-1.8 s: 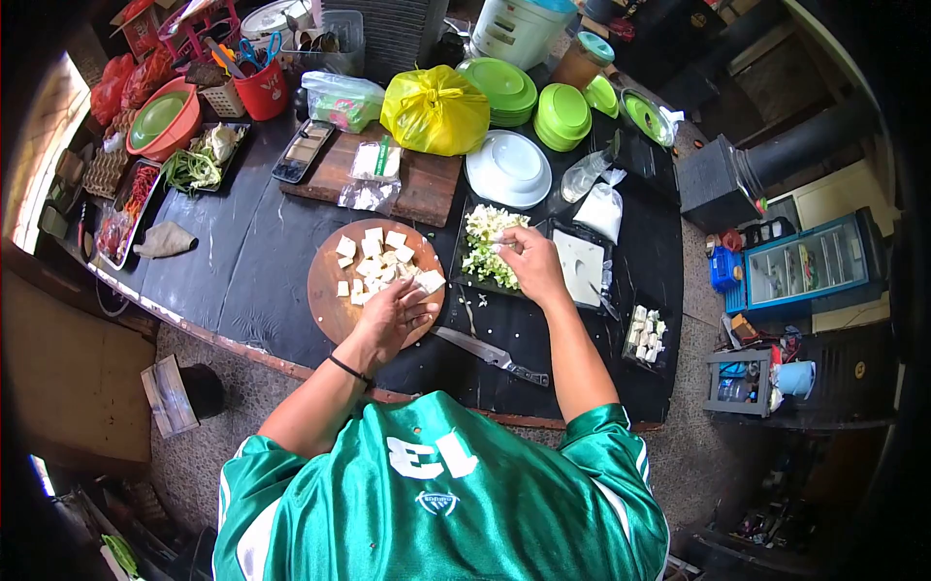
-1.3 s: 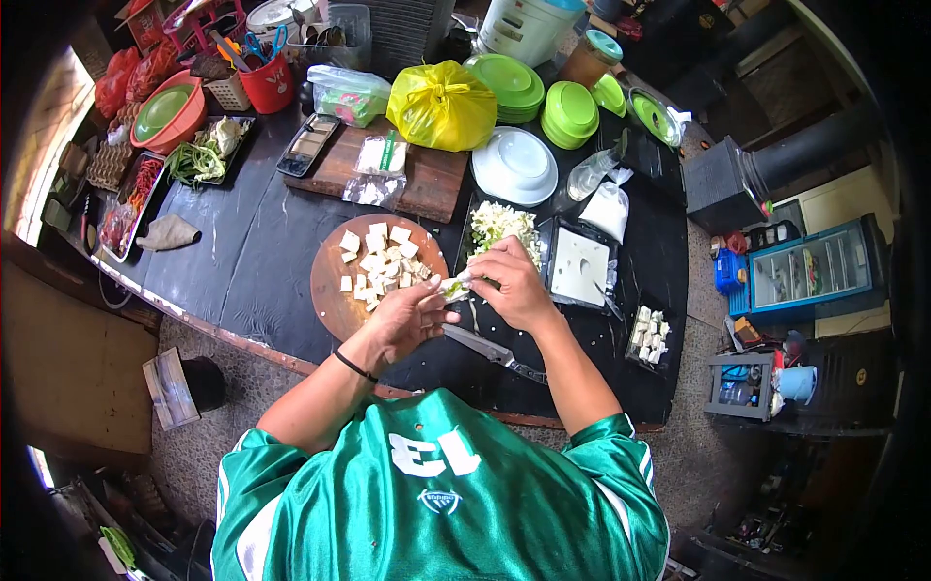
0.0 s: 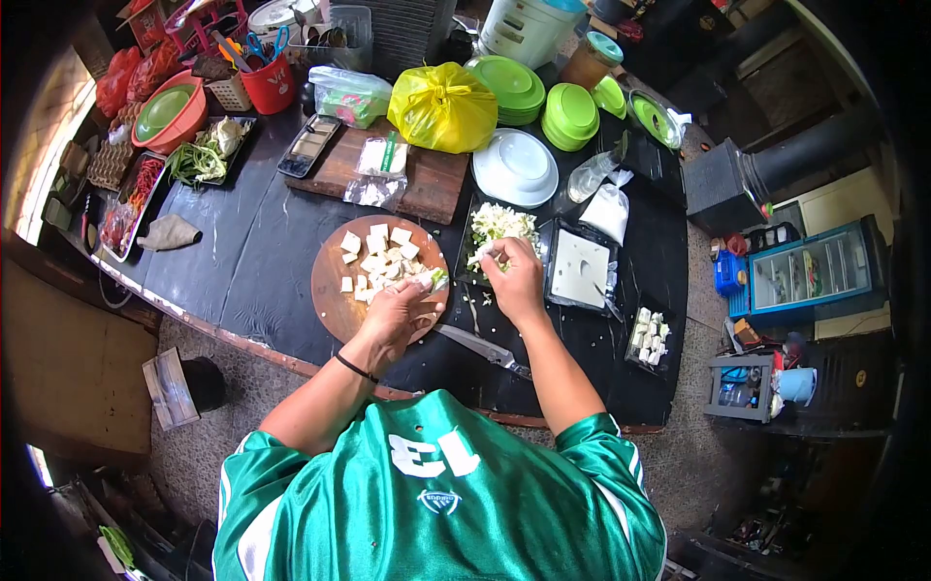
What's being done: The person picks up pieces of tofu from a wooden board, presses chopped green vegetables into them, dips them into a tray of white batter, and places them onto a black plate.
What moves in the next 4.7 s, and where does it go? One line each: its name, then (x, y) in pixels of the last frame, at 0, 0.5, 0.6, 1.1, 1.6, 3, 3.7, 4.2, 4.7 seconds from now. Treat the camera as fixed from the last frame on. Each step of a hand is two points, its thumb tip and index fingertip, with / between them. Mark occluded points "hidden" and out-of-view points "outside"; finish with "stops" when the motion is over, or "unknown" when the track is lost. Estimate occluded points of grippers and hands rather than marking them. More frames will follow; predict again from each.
white tofu piece: (429, 279) (431, 276) (432, 277) (425, 277) (363, 293) (349, 288) (360, 288) (367, 289) (393, 302)
pinch of chopped green vegetables: (436, 275) (440, 272) (439, 274) (431, 275) (365, 290) (354, 291) hidden hidden hidden
left hand: (425, 279)/(431, 282) (427, 279)/(435, 280) (426, 279)/(434, 280) (416, 279)/(424, 280) (346, 292)/(359, 292) (332, 287)/(348, 293) (358, 292)/(366, 290) (368, 296)/(369, 292) (393, 309)/(392, 307)
right hand: (487, 257)/(489, 252) (448, 281)/(453, 270) (449, 278)/(453, 268) (495, 253)/(498, 248) (447, 242)/(445, 232) (363, 280)/(358, 272) (375, 300)/(372, 291) (377, 286)/(388, 277) (403, 303)/(409, 295)

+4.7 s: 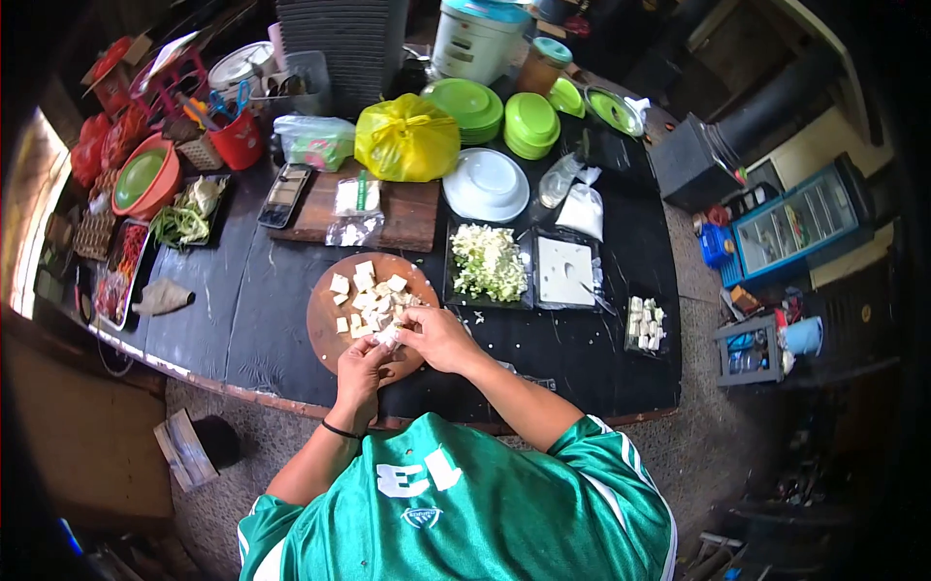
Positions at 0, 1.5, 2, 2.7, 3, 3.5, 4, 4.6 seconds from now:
white tofu piece: (388, 334) (561, 257) (559, 254) (576, 251) (583, 260) (644, 297) (660, 309) (658, 309)
left hand: (390, 341)/(389, 339) (431, 343)/(434, 339) (431, 344)/(435, 342) (451, 339)/(453, 336) (461, 336)/(464, 334) (485, 335)/(487, 334) (493, 338)/(493, 336) (498, 341)/(496, 340)
right hand: (398, 334)/(403, 326) (564, 264)/(562, 255) (555, 263)/(558, 251) (575, 256)/(585, 254) (583, 262)/(585, 253) (653, 300)/(655, 302) (667, 307)/(670, 312) (668, 311)/(668, 311)

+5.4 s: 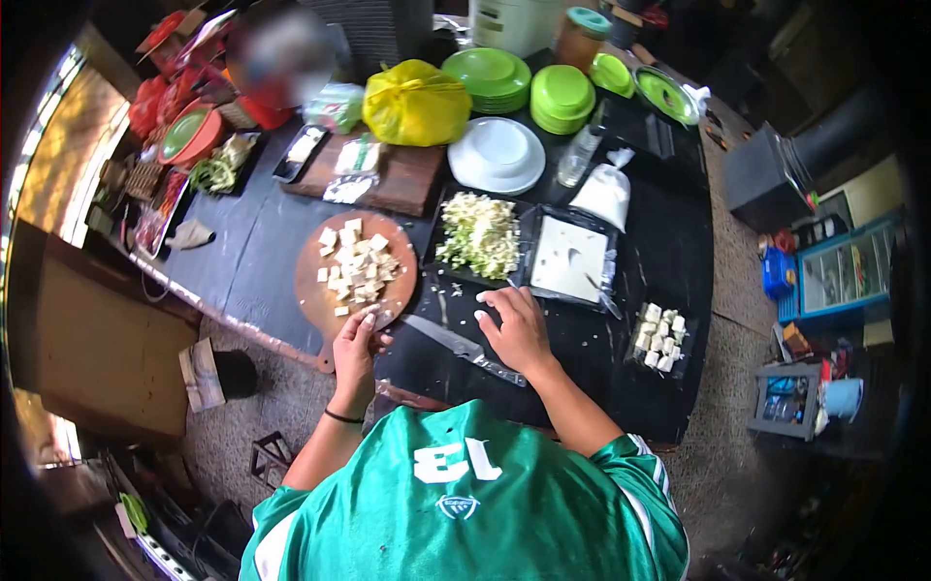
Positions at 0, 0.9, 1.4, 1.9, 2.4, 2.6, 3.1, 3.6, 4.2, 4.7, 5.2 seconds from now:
white tofu piece: (378, 243) (375, 243) (376, 234) (468, 244) (566, 232) (560, 243) (562, 241) (564, 256) (634, 331) (687, 347) (684, 341)
left hand: (369, 316)/(377, 308) (329, 314)/(328, 305) (327, 298)/(325, 284) (338, 267)/(352, 265) (330, 288)/(341, 285) (336, 294)/(345, 294) (343, 298)/(351, 295) (350, 301)/(357, 300) (369, 299)/(376, 296) (413, 313)/(418, 308) (424, 316)/(427, 310)
right hand: (482, 316)/(485, 299) (372, 247)/(374, 233) (373, 237)/(375, 224) (457, 245)/(469, 244) (559, 240)/(562, 229) (553, 255)/(554, 243) (556, 252)/(556, 241) (563, 266)/(568, 254) (643, 333)/(648, 334) (697, 348)/(699, 350) (665, 345)/(674, 340)

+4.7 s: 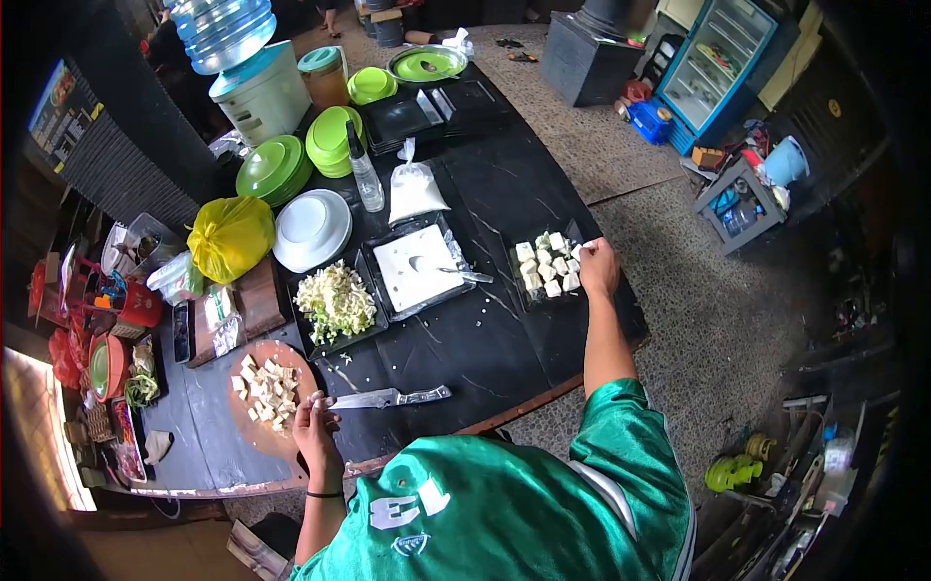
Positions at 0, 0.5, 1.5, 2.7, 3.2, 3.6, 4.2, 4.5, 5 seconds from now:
white tofu piece: hidden hidden (292, 377) (358, 349) (419, 264) (400, 265) (389, 261) stops
left hand: (315, 401)/(318, 394) (324, 398)/(327, 391) (265, 437)/(257, 432) (266, 414)/(262, 409) (266, 416)/(261, 411) (266, 421)/(261, 416) (284, 412)/(282, 404) (291, 412)/(288, 401) (274, 416)/(263, 405)
right hand: (584, 248)/(589, 248) (542, 272)/(549, 261) (285, 384)/(277, 372) (347, 355)/(354, 351) (398, 269)/(407, 263) (384, 274)/(395, 269) (291, 410)/(288, 397) (296, 409)/(296, 399) (382, 289)/(386, 280)

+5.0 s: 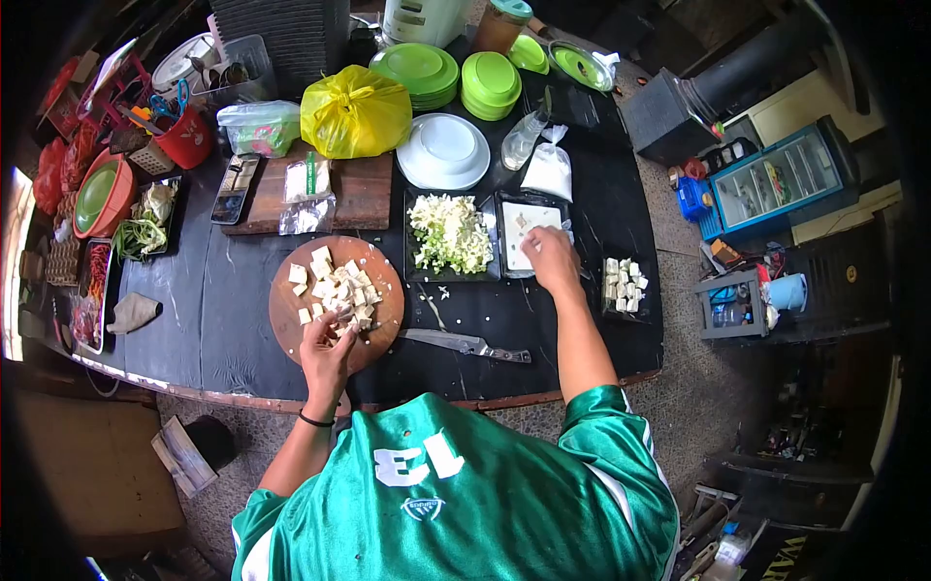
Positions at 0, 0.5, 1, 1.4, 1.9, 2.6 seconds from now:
white tofu piece: hidden hidden (370, 295) (370, 295) (363, 282) (438, 278)
left hand: (354, 329)/(341, 313) (325, 334)/(311, 314) (325, 339)/(316, 325) (323, 339)/(320, 328) stops
right hand: (525, 246)/(531, 240) (497, 278)/(502, 270) (380, 308)/(378, 290) (378, 305)/(374, 286) (371, 294)/(366, 275) (443, 278)/(447, 273)

